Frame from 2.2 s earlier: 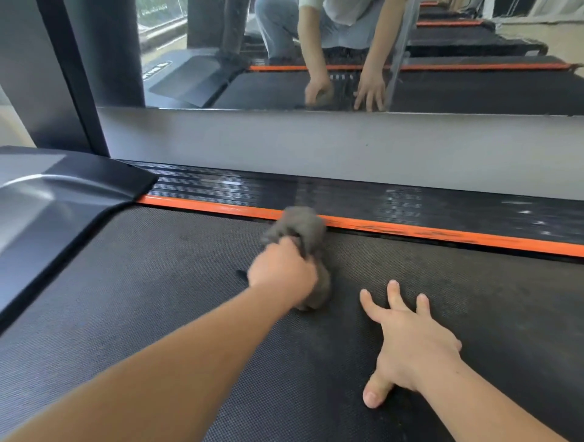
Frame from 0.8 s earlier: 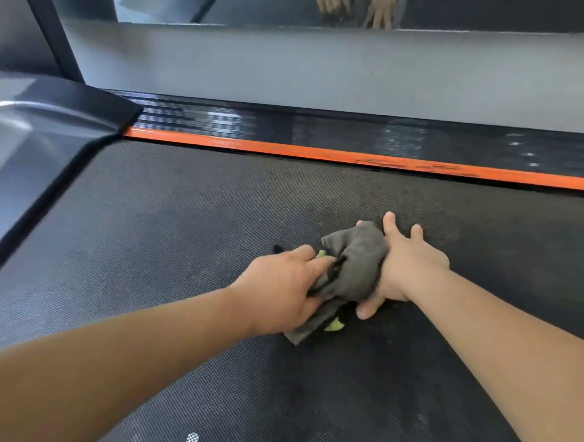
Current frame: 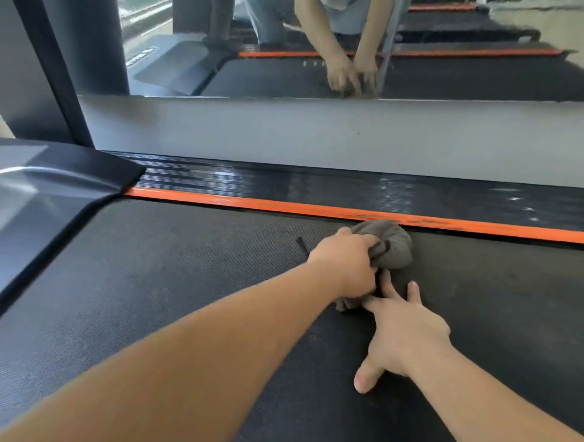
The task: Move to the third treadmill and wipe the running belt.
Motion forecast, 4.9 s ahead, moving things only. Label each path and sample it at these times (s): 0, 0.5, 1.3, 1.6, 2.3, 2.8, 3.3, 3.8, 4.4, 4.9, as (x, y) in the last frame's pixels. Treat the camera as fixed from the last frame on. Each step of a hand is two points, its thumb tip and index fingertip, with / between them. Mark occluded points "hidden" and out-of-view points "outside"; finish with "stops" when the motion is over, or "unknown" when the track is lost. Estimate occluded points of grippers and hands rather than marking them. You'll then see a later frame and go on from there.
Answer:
gray and green cleaning cloth: (372, 255) (318, 245) (321, 252) (287, 239) (317, 328) (276, 411) outside outside (334, 418) outside
left hand: (369, 267)/(372, 248) (317, 241)/(310, 235) (313, 256)/(309, 249) (264, 243)/(270, 221) (293, 331)/(301, 295) (252, 414)/(253, 407) outside/(346, 441) outside (338, 437)/(309, 403) outside
right hand: (357, 391)/(355, 292) (356, 386)/(355, 276) (356, 389)/(353, 277) (355, 388)/(351, 274) (352, 391)/(363, 277) outside/(431, 412) outside outside outside outside

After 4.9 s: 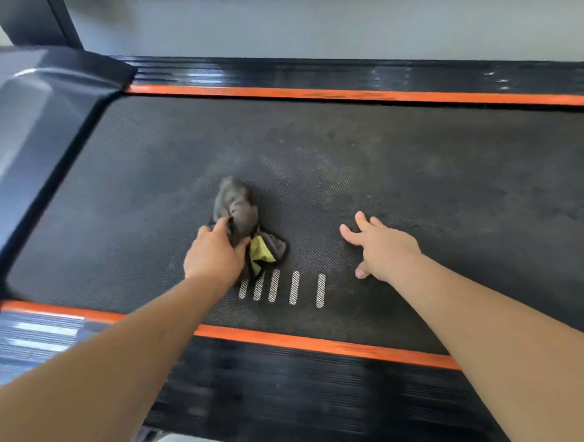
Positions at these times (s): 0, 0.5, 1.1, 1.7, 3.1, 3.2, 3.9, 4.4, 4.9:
gray and green cleaning cloth: (245, 230) (234, 247) (281, 269) (343, 222) (303, 123) (317, 117) (307, 122) (323, 118) (336, 118)
left hand: (248, 237)/(229, 221) (233, 257)/(217, 237) (292, 287)/(276, 269) (329, 205)/(323, 175) (288, 209)/(271, 152) stops
right hand: (363, 272)/(342, 223) (365, 268)/(341, 224) (332, 282)/(338, 223) (343, 177)/(350, 183) (298, 115)/(302, 100) (316, 108)/(327, 95) (294, 122)/(310, 111) (320, 114)/(329, 102) (332, 111)/(344, 102)

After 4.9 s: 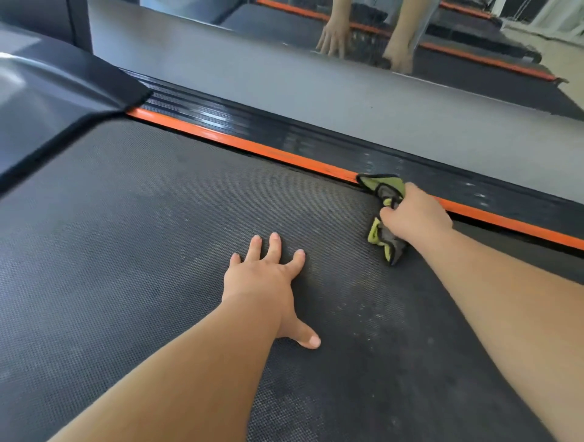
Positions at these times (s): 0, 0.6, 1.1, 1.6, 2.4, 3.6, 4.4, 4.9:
gray and green cleaning cloth: (386, 216) (419, 254) (451, 311) (400, 301) (335, 365) (320, 391) (387, 417) outside
left hand: (318, 341)/(303, 243) (322, 344)/(305, 244) (332, 417)/(320, 295) (303, 388)/(315, 299) (301, 383)/(301, 299) (306, 383)/(302, 299) outside/(229, 418) outside/(232, 413)
right hand: (384, 208)/(399, 200) (415, 251)/(431, 248) (452, 301)/(471, 287) (400, 294)/(413, 277) (330, 361)/(348, 335) (312, 418)/(342, 371) (380, 438)/(410, 397) outside/(337, 420)

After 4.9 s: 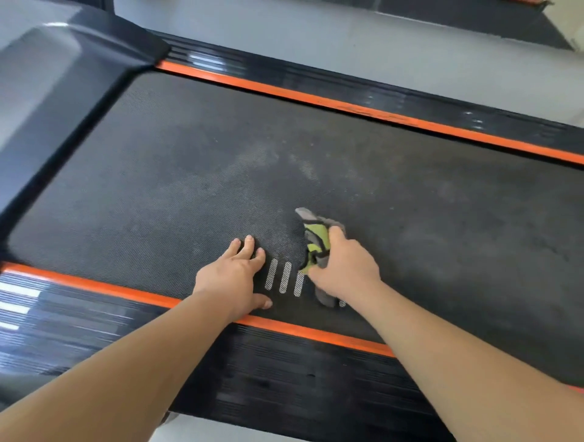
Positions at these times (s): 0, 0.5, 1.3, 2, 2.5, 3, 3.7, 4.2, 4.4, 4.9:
gray and green cleaning cloth: (318, 250) (327, 247) (271, 352) (288, 356) (403, 302) (461, 269) (481, 295) (477, 291) (433, 286) (470, 281)
left hand: (275, 298)/(267, 241) (274, 299)/(265, 241) (229, 315)/(242, 269) (261, 306)/(270, 282) (336, 295)/(336, 263) (363, 279)/(368, 240) (358, 332)/(345, 244) stops
right hand: (308, 264)/(327, 239) (325, 256)/(341, 234) (278, 398)/(279, 347) (284, 388)/(298, 341) (401, 317)/(416, 292) (462, 274)/(475, 250) (475, 296)/(499, 296) (476, 297)/(496, 280) (431, 295)/(449, 282) (465, 292)/(488, 280)

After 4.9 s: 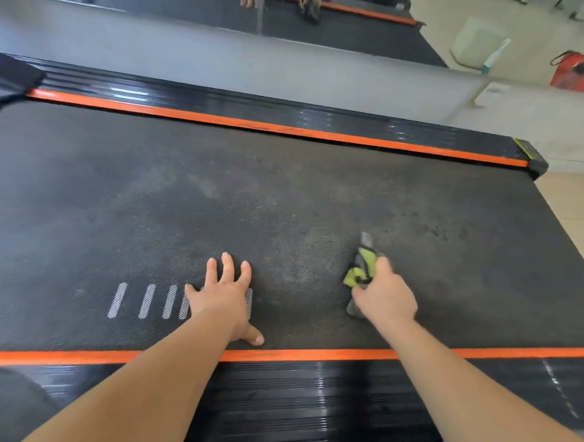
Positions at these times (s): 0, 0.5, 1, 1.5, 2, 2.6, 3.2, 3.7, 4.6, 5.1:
gray and green cleaning cloth: (362, 272) (362, 265) (292, 294) (310, 297) (293, 242) (293, 259) (297, 301) (305, 301) (314, 290) (299, 305)
left hand: (263, 340)/(245, 257) (261, 338)/(244, 255) (251, 317)/(243, 252) (316, 326)/(327, 277) (314, 256)/(296, 234) (306, 281)/(301, 260) (297, 309)/(304, 285) (327, 309)/(301, 280) (326, 308)/(325, 287) (319, 319)/(304, 301)
right hand: (358, 284)/(377, 269) (360, 271)/(376, 263) (287, 286)/(295, 256) (357, 300)/(345, 260) (345, 306)/(343, 261) stops

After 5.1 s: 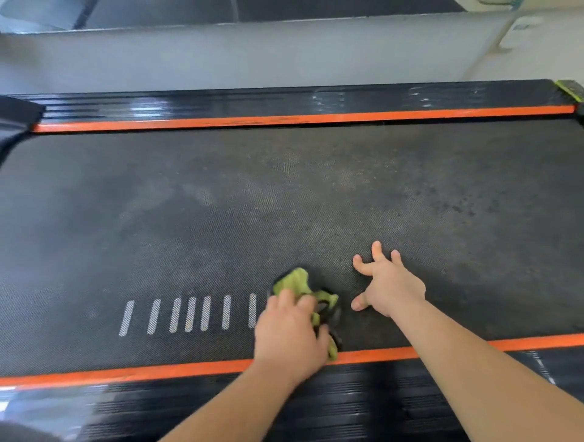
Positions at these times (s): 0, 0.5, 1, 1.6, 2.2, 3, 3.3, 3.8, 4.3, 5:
gray and green cleaning cloth: (304, 308) (264, 280) (251, 283) (286, 306) (291, 251) (340, 277) (341, 278) (339, 270) (331, 284) (309, 275)
left hand: (325, 321)/(309, 302) (287, 294)/(276, 282) (256, 290)/(253, 262) (290, 312)/(283, 285) (298, 254)/(298, 230) (348, 267)/(356, 252) (350, 273)/(356, 262) (336, 283)/(348, 251) (316, 290)/(334, 263) (306, 282)/(311, 255)
right hand: (353, 305)/(352, 252) (353, 303)/(352, 250) (354, 304)/(353, 251) (353, 306)/(352, 252) (353, 277)/(360, 215) (371, 269)/(358, 215) (372, 269)/(358, 213) (370, 270)/(358, 215) (361, 271)/(357, 216) (335, 244)/(314, 187)

